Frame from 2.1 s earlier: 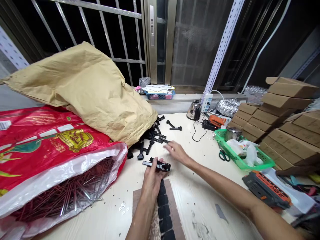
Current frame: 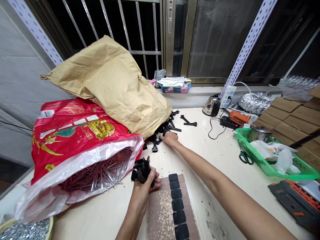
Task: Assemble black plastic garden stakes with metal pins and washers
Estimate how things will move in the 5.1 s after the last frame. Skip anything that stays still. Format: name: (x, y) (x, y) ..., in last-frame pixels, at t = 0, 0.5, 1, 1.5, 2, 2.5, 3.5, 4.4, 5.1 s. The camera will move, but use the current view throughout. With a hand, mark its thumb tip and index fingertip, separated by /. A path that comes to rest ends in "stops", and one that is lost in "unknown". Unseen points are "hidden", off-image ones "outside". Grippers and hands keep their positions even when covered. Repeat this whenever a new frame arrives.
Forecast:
bunch of black plastic stakes: (142, 171) (129, 182) (132, 186) (89, 231) (73, 239) (96, 229) hidden (79, 231) (84, 229)
thin metal pin: hidden hidden hidden hidden hidden (101, 188) (90, 212) hidden outside
thin metal pin: hidden hidden hidden hidden hidden hidden hidden (103, 189) (74, 218)
left hand: (156, 170)/(154, 170) (145, 179)/(142, 179) (141, 188)/(139, 180) (112, 227)/(110, 226) (99, 230)/(95, 213) (106, 222)/(102, 205) unknown
right hand: (161, 136)/(165, 138) (160, 143)/(155, 143) (144, 195)/(144, 190) (110, 176)/(114, 180) (116, 169)/(117, 170) (108, 182)/(108, 181) (90, 216)/(95, 210) (113, 182)/(110, 182) (79, 210)/(83, 212)

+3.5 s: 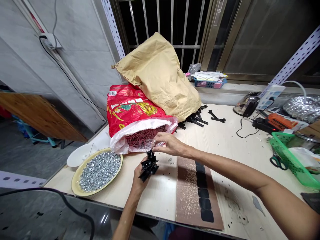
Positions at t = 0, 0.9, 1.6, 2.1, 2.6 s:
bunch of black plastic stakes: hidden (140, 161) (143, 161) (134, 160) (140, 158)
thin metal pin: (151, 150) hidden (154, 171) (150, 170) (154, 179)
thin metal pin: hidden (158, 140) (144, 149) (147, 175) (150, 185)
right hand: (152, 151)/(153, 150) (164, 137)/(162, 138) (147, 146)/(147, 149) (156, 139)/(154, 141) (158, 134)/(157, 136)

